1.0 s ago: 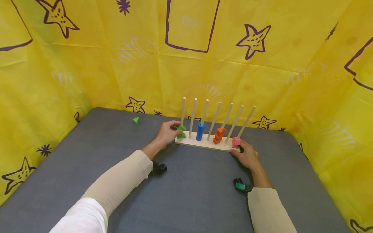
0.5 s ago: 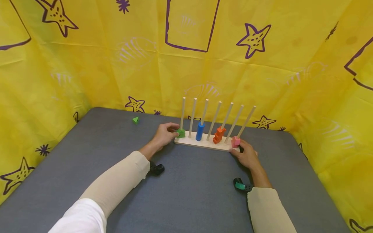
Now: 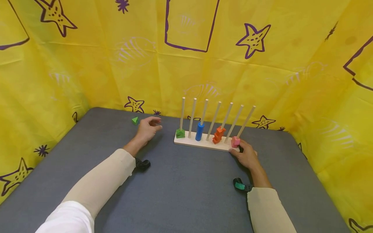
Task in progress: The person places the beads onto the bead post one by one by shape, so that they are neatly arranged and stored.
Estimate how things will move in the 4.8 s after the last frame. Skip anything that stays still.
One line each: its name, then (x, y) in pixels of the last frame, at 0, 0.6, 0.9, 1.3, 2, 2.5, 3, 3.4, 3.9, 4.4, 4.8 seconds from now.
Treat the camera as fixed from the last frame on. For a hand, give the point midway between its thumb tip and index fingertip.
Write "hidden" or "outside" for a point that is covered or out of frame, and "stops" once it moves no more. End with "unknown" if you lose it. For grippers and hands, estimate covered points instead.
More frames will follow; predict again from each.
green triangular bead: (135, 120) (136, 120) (136, 120) (137, 122) (136, 117) (147, 106) (164, 95) (177, 93) (184, 97) (183, 103) (182, 114)
left hand: (158, 123) (128, 114) (129, 116) (135, 121) (135, 115) (146, 103) (162, 93) (176, 92) (184, 95) (182, 101) (181, 112)

